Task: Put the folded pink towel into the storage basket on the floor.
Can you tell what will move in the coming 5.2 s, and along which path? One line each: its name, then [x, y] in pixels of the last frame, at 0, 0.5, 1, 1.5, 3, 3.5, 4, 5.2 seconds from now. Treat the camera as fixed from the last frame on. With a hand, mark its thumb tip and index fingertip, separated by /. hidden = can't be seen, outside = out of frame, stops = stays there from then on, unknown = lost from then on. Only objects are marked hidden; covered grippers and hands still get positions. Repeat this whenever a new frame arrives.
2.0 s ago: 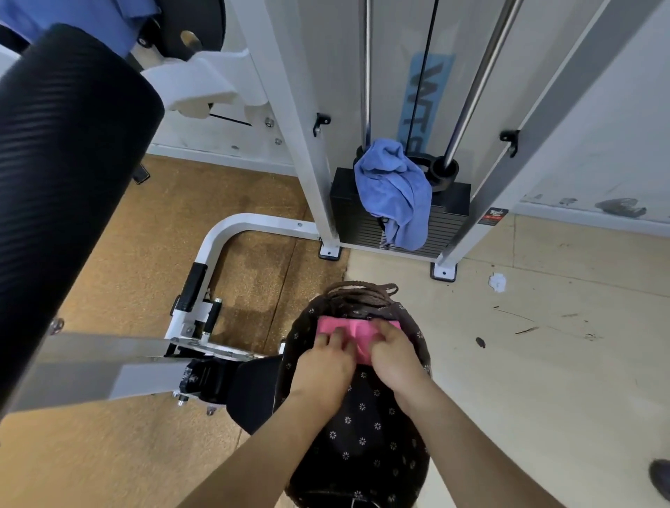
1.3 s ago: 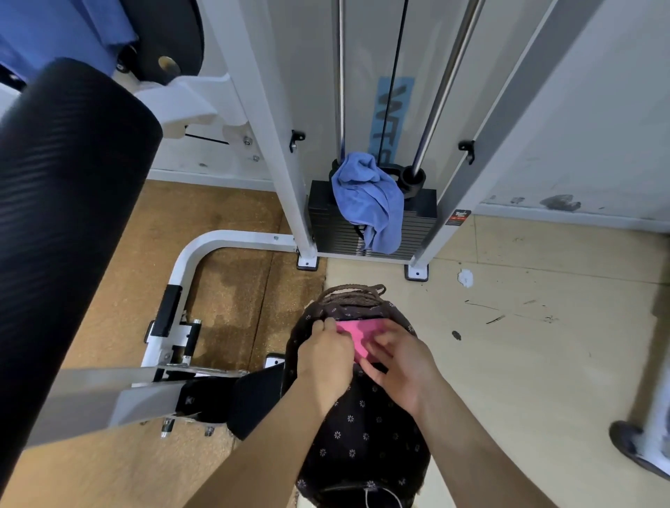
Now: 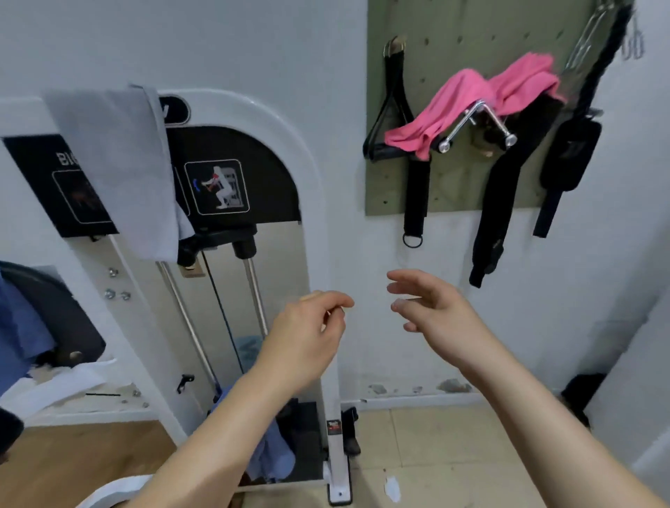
pink towel: [471, 100] [471, 100] [475, 84] [467, 59] outside hidden hidden hidden
left hand: [337, 309]/[355, 302] [431, 159]/[436, 150] [454, 103]/[452, 111] outside/[470, 21] unknown
right hand: [396, 301]/[384, 274] [481, 143]/[479, 106] [474, 93]/[467, 81] [521, 24]/[506, 26] outside unknown

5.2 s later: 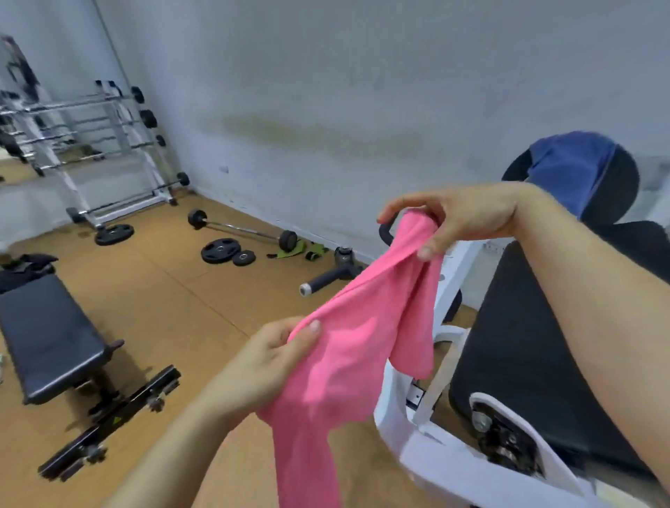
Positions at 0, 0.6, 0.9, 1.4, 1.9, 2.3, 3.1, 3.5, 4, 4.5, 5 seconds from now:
pink towel: [351, 346] [452, 237] [476, 249] [520, 294] [532, 303] [566, 287] [565, 291] [569, 270] [558, 273] [568, 284] [567, 305]
left hand: [325, 320]/[328, 348] [411, 199]/[418, 195] [451, 191]/[465, 186] [537, 210]/[534, 209] [601, 223]/[600, 223] [646, 223]/[652, 216] [644, 236]/[664, 229] [518, 314]/[526, 328] [521, 358]/[522, 364] [514, 375]/[542, 373] [467, 384]/[500, 391]
right hand: [409, 265]/[383, 236] [513, 204]/[524, 233] [517, 221]/[507, 229] [641, 328]/[634, 331] [594, 306]/[617, 298] outside [640, 285]/outside [574, 330]/[608, 344] [597, 330]/[600, 338] outside outside

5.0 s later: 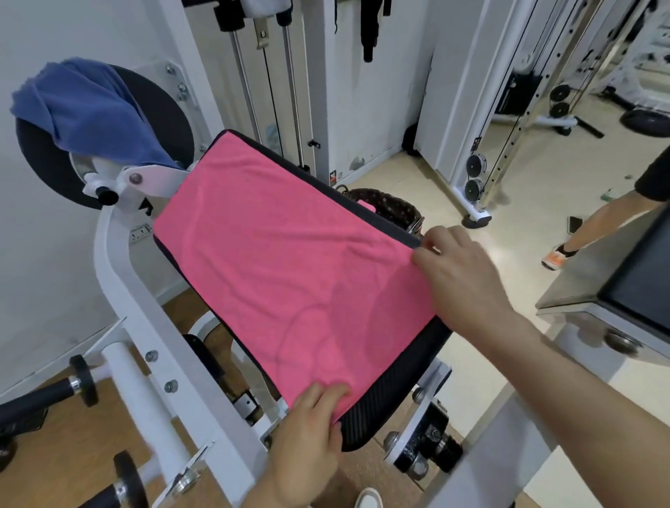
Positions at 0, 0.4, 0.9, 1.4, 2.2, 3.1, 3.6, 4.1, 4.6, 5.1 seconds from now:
pink towel: [298, 270] [292, 271] [279, 271] [229, 242] [222, 227] [181, 201] [98, 200] [232, 254] [252, 243] [259, 238]
left hand: [336, 424]/[358, 394] [339, 425]/[343, 418] [301, 389]/[298, 394] [179, 320]/[179, 322] [150, 224]/[151, 222] [104, 201]/[101, 191] [9, 133]/outside [206, 171]/[219, 173] [242, 149]/[253, 148] [250, 143]/[254, 139]
right hand: [436, 271]/[423, 272] [406, 342]/[370, 316] [437, 268]/[412, 271] [305, 164]/[292, 157] [220, 126]/[219, 129] [226, 134]/[209, 132] [161, 189]/[190, 179] [310, 246]/[302, 244] [343, 224]/[340, 211] [357, 202]/[358, 203]

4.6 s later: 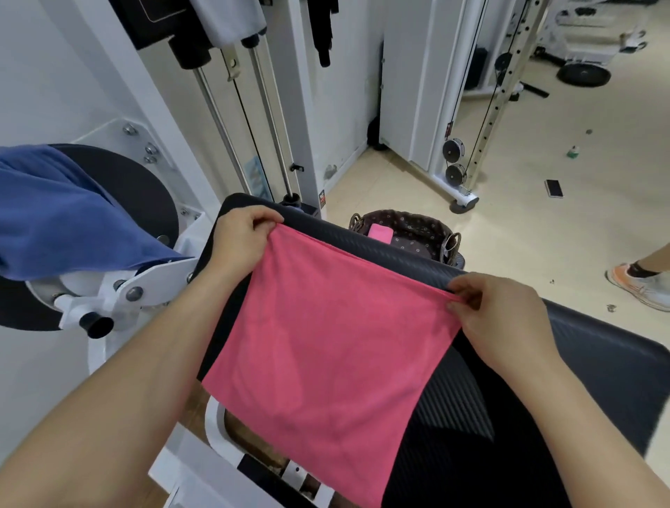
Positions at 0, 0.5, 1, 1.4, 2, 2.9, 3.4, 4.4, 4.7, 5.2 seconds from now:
pink towel: [330, 351] [333, 339] [339, 330] [341, 330] [340, 334] [340, 360] [335, 358] [338, 325] [317, 298] [323, 330]
left hand: [270, 222]/[283, 218] [277, 212]/[281, 205] [214, 367]/[208, 353] [218, 375]/[217, 375] [219, 366]/[212, 358] [226, 439]/[238, 438] [195, 400]/[207, 381] [256, 297]/[254, 290] [218, 285]/[223, 270] [286, 455]/[299, 443]
right hand: [453, 305]/[443, 288] [459, 271]/[455, 269] [383, 499]/[384, 489] [387, 502]/[384, 493] [385, 503]/[386, 494] [432, 477]/[420, 490] [429, 378]/[418, 381] [426, 272]/[424, 270] [399, 246]/[400, 239] [401, 252]/[390, 254]

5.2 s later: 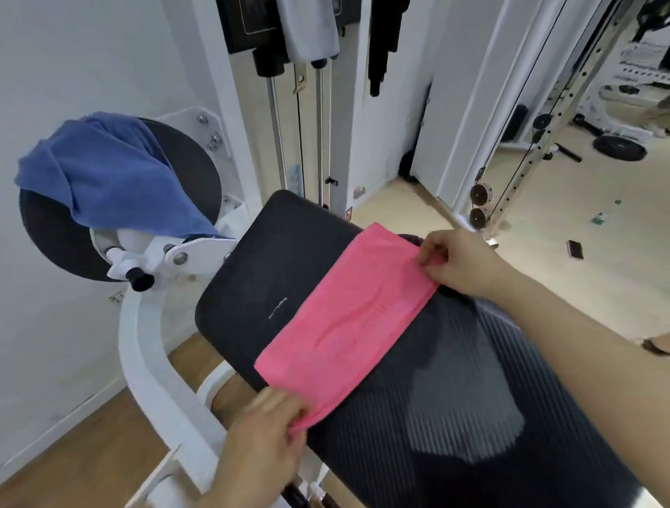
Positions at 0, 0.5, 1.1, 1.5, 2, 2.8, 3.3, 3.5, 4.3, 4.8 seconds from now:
pink towel: [348, 323] [365, 359] [362, 376] [363, 361] [304, 271] [351, 313] [357, 311] [356, 312] [324, 307] [410, 398]
left hand: [293, 431]/[307, 422] [337, 493]/[341, 481] [285, 416]/[285, 410] [280, 403]/[279, 386] [251, 376]/[253, 371] [337, 301]/[355, 285] [349, 284]/[349, 280] [348, 282]/[350, 273] [311, 268]/[308, 258] [346, 364]/[337, 365]
right hand: [430, 267]/[421, 266] [446, 295]/[421, 285] [369, 270]/[363, 274] [396, 270]/[376, 271] [401, 202]/[385, 201] [356, 282]/[356, 233] [356, 277]/[361, 240] [358, 277]/[358, 239] [376, 329]/[368, 293] [426, 321]/[419, 296]

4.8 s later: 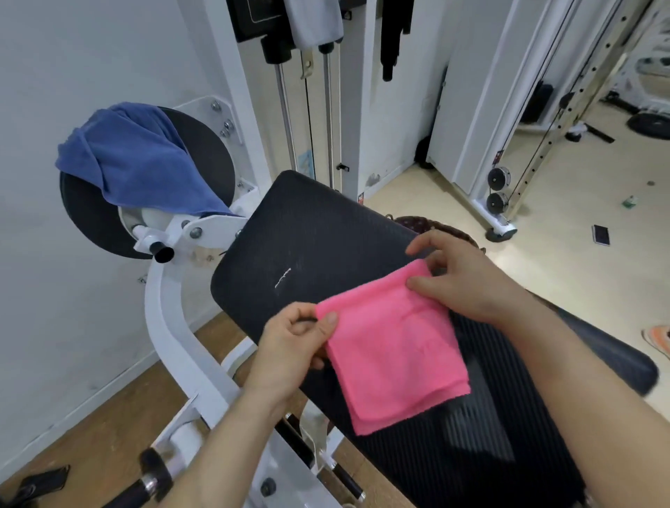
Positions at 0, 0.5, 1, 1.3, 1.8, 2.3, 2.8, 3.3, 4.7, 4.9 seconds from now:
pink towel: [395, 348] [382, 354] [381, 353] [379, 367] [364, 372] [373, 319] [390, 400] [392, 397] [390, 388] [391, 391]
left hand: [337, 316]/[331, 319] [349, 349]/[337, 339] [348, 342]/[345, 330] [339, 364]/[345, 341] [334, 368]/[307, 332] [376, 352]/[379, 343] [411, 459]/[419, 456] [369, 447]/[384, 423] [363, 373]/[355, 348] [362, 376]/[358, 359]
right hand: [412, 280]/[406, 258] [403, 320]/[403, 288] [428, 401]/[433, 359] [449, 400]/[432, 376] [395, 357]/[386, 339] [392, 271]/[379, 289] [443, 392]/[430, 347] [401, 493]/[421, 454] [419, 385]/[427, 358] [419, 380]/[424, 365]

